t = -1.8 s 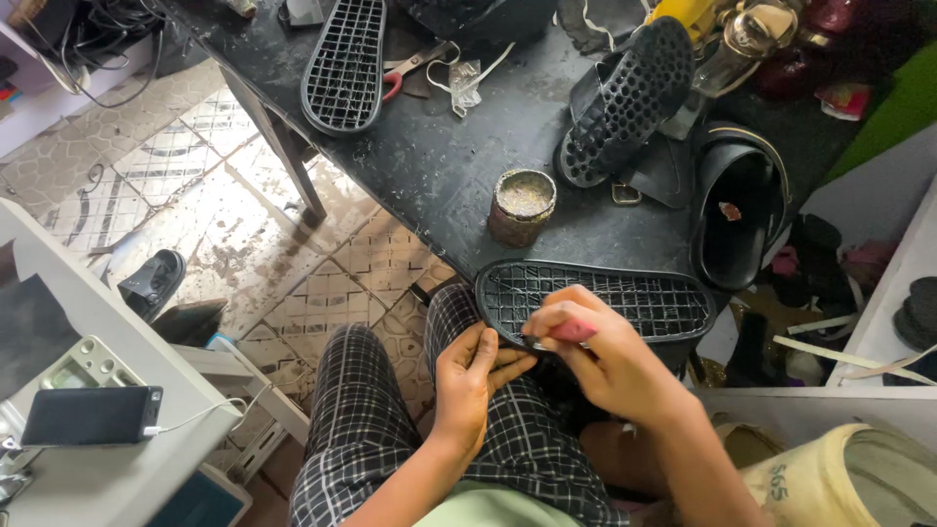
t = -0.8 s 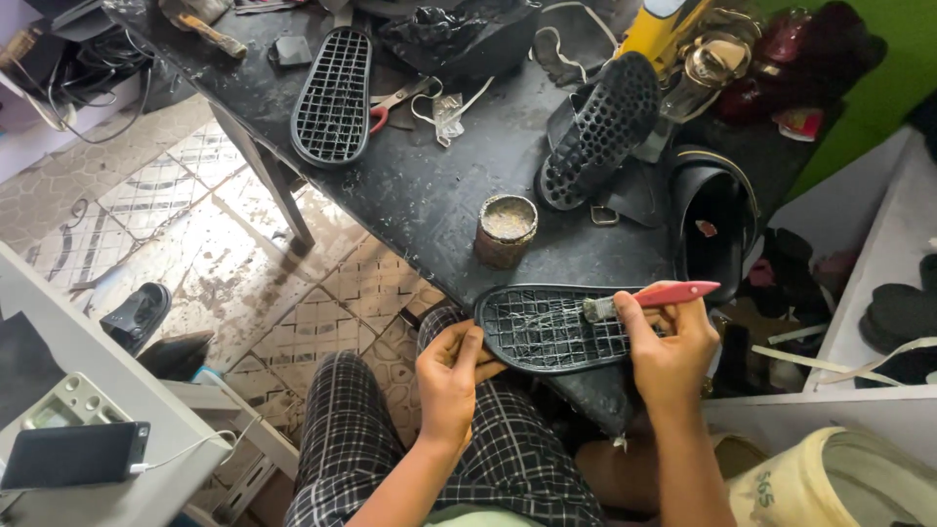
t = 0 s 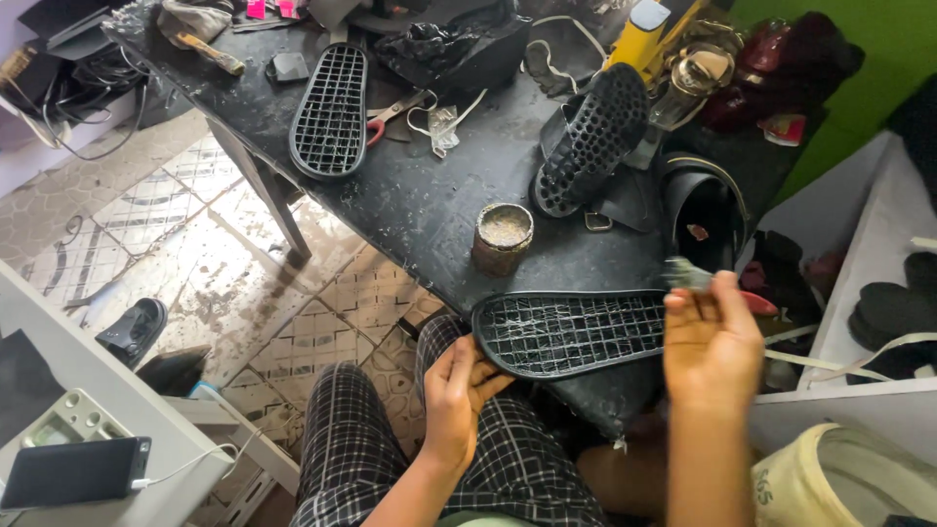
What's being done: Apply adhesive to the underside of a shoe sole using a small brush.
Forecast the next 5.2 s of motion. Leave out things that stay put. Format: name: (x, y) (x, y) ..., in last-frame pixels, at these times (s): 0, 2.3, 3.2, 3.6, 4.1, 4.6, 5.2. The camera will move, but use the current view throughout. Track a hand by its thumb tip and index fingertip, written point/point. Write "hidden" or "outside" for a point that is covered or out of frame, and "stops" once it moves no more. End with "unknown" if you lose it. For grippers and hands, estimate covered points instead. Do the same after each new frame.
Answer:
red-handled glue brush: (720, 290) (783, 312) (720, 285) (651, 262) (513, 260) (514, 225) (566, 205)
black grid-pattern shoe sole: (583, 332) (269, 59) (255, 69) stops
small glue tin with hinged lid: (502, 240) (502, 240) (499, 235) (479, 254) (474, 309) (461, 338) (476, 242)
left hand: (461, 339)/(497, 333) (259, 131)/(255, 123) (519, 251)/(473, 191) (472, 241)/(480, 205) (467, 288)/(476, 238) (414, 368)/(439, 256) (440, 204)/(448, 204)
right hand: (726, 276)/(718, 281) (865, 282)/(834, 284) (729, 285)/(727, 278) (664, 259)/(654, 254) (496, 296)/(497, 273) (502, 237)/(493, 236) (550, 208)/(549, 208)

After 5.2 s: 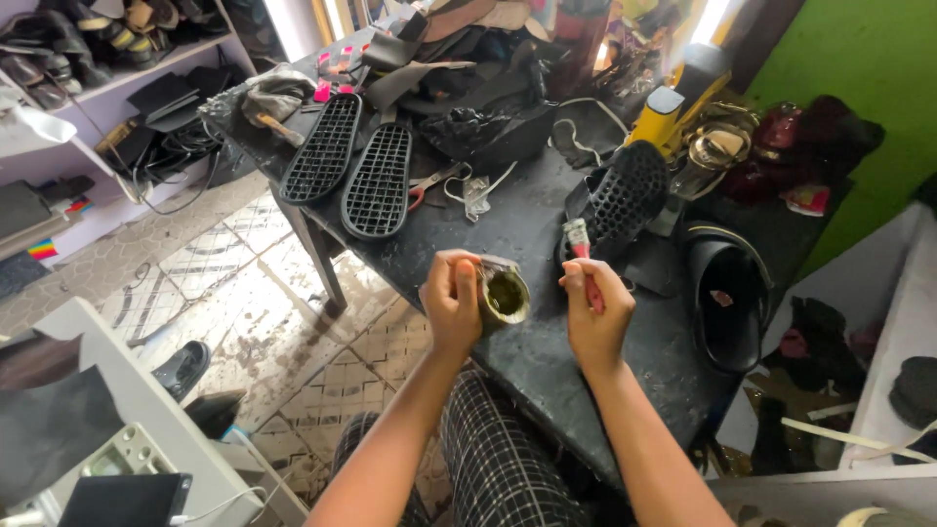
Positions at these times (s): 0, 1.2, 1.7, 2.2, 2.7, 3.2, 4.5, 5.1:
red-handled glue brush: (584, 263) (541, 316) (506, 310) (500, 306) (537, 293) (541, 298) hidden (759, 280)
small glue tin with hinged lid: (501, 296) (485, 312) (480, 310) (481, 308) (485, 304) (499, 299) (456, 267) (463, 265)
left hand: (468, 260)/(475, 260) (505, 333)/(452, 279) (499, 331)/(449, 280) (498, 330)/(454, 280) (512, 330)/(460, 277) (520, 327)/(463, 269) (494, 282)/(410, 242) (576, 253)/(534, 239)
right hand: (569, 266)/(568, 266) (538, 314)/(545, 310) (493, 312)/(495, 308) (489, 304)/(494, 302) (549, 280)/(539, 283) (578, 278)/(575, 296) unknown

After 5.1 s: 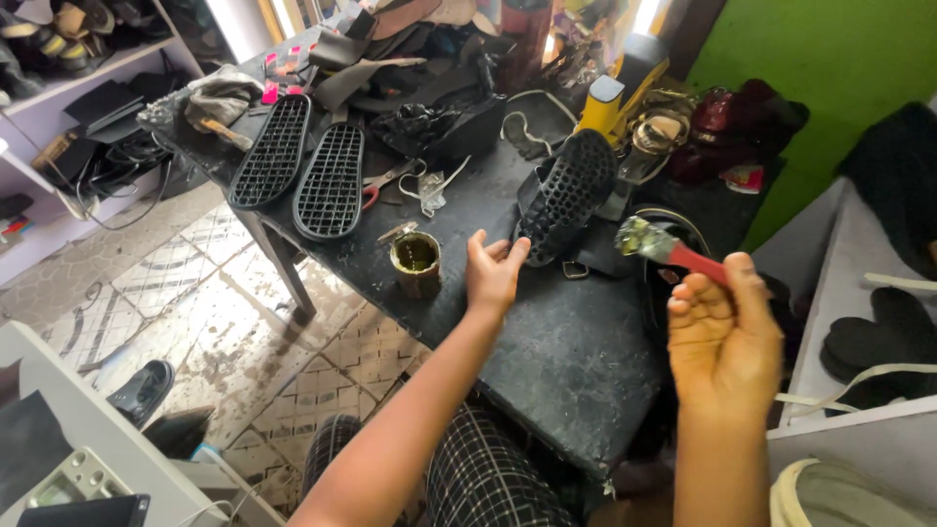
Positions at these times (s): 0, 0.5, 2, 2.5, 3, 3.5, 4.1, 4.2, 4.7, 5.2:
red-handled glue brush: (682, 256) (687, 273) (618, 302) (577, 317) (573, 361) (564, 295) (540, 354) (569, 324) (555, 316) (541, 324)
black sandal with honeycomb underside: (564, 198) (540, 231) (539, 347) (508, 378) (471, 361) (489, 400) (486, 401) (486, 397) (481, 406) (481, 406)
left hand: (524, 243)/(484, 231) (477, 285)/(486, 277) (518, 388)/(532, 303) (464, 423)/(500, 342) (428, 413)/(466, 329) (451, 434)/(485, 357) (451, 428)/(475, 333) (448, 428)/(477, 335) (449, 434)/(475, 334) (454, 433)/(480, 330)
right hand: (746, 265)/(733, 265) (742, 283)/(725, 288) (642, 310)/(625, 296) (586, 325)/(584, 303) (565, 368)/(566, 343) (541, 298)/(549, 291) (521, 353)/(524, 352) (538, 331)/(537, 328) (521, 317)/(522, 306) (512, 324)/(516, 321)

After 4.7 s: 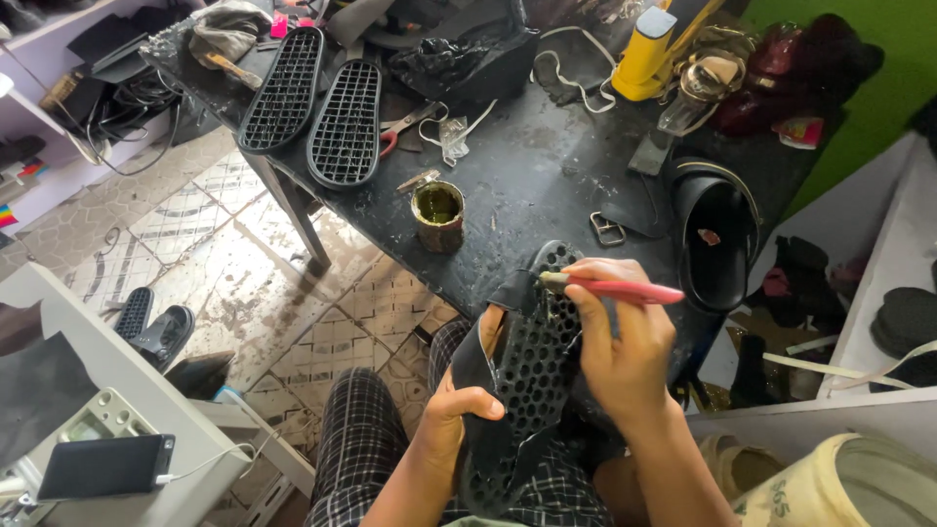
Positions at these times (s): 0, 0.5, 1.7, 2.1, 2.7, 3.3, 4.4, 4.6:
red-handled glue brush: (611, 287) (593, 295) (600, 300) (612, 308) (630, 269) (603, 264) (632, 258) (647, 249)
left hand: (489, 406)/(513, 301) (495, 406)/(519, 297) (504, 407)/(527, 299) (501, 408)/(527, 298) (490, 402)/(522, 300) (490, 415)/(524, 311) (487, 425)/(528, 316) (486, 428)/(526, 318)
right hand: (570, 286)/(574, 275) (560, 294)/(566, 291) (563, 303)/(569, 296) (569, 304)/(574, 299) (594, 272)/(609, 263) (581, 265)/(590, 257) (598, 256)/(614, 252) (601, 251)/(618, 245)

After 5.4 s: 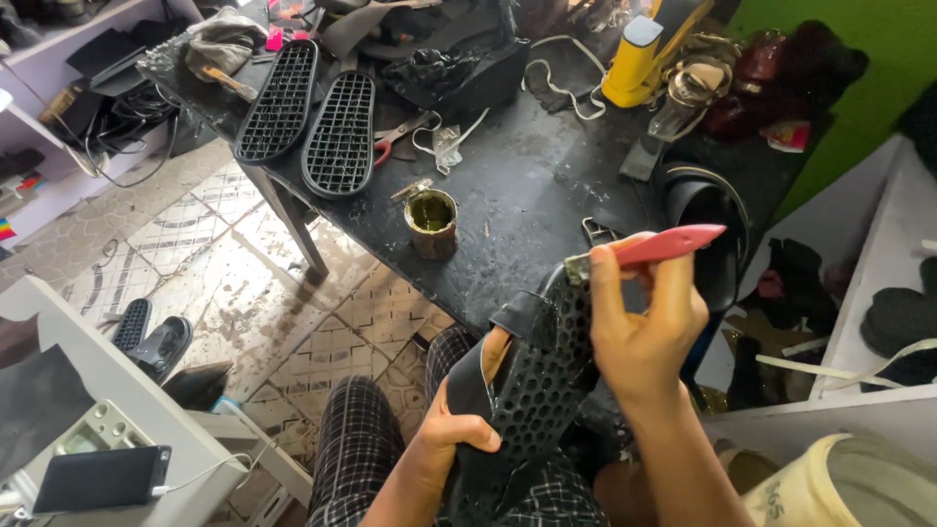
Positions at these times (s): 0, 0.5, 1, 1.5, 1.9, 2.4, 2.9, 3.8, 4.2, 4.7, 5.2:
red-handled glue brush: (644, 250) (677, 245) (673, 290) (704, 344) (707, 319) (719, 322) (691, 279) (654, 281) (647, 277) (642, 277) (638, 278)
black sandal with honeycomb underside: (527, 392) (536, 393) (531, 383) (525, 382) (523, 382) (527, 387) (546, 291) (521, 278) stops
left hand: (484, 446)/(528, 321) (498, 447)/(527, 335) (496, 446)/(521, 333) (499, 463)/(516, 351) (486, 465)/(512, 349) (476, 454)/(515, 323) (509, 303)/(540, 263) (330, 322)/(333, 305) (173, 341)/(190, 324) (202, 369)/(211, 370) (168, 376)/(181, 383)
right hand: (603, 251)/(626, 244) (626, 247)/(643, 246) (628, 269)/(655, 274) (659, 309)/(691, 317) (657, 293)/(690, 302) (672, 292)/(699, 300) (707, 275)/(701, 273) (668, 279)/(660, 276) (664, 272)/(649, 273) (657, 275)/(646, 271) (656, 274)/(648, 274)

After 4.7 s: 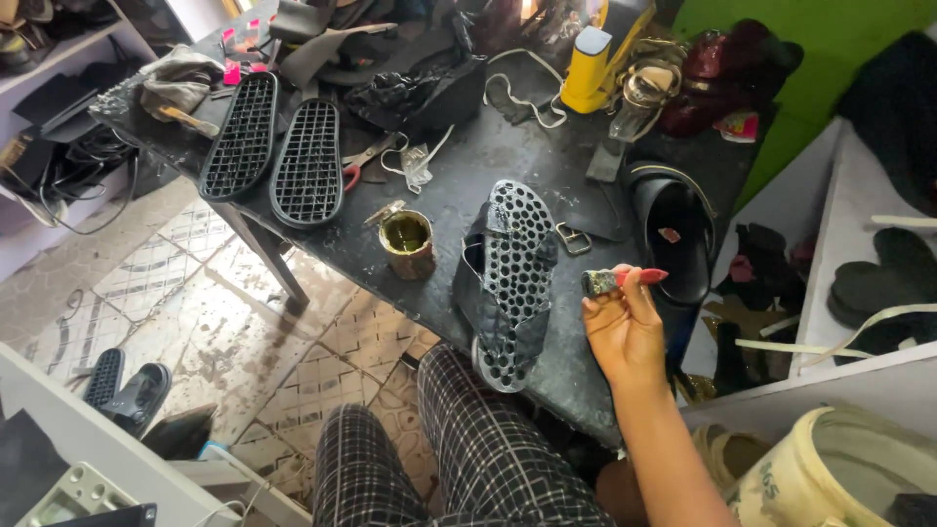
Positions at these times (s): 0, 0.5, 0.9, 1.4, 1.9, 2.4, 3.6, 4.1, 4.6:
red-handled glue brush: (625, 278) (622, 280) (618, 281) (617, 281) (546, 200) (411, 220) (488, 232) (598, 136) hidden
small glue tin with hinged lid: (407, 243) (407, 243) (407, 243) (407, 243) (407, 243) (405, 262) (430, 255) (438, 253) (417, 253)
left hand: (189, 423)/(199, 423) (152, 435)/(168, 441) (172, 446)/(188, 457) (205, 526)/outside (384, 299)/(370, 293) (431, 274)/(383, 250) (437, 285)/(397, 245) (448, 276)/(407, 241) (451, 285)/(389, 247)
right hand: (640, 274)/(629, 272) (639, 274)/(631, 275) (636, 275)/(624, 274) (629, 276)/(616, 276) (542, 200)/(534, 197) (402, 226)/(418, 214) (496, 203)/(508, 208) (637, 140)/(630, 147) outside/(907, 178)

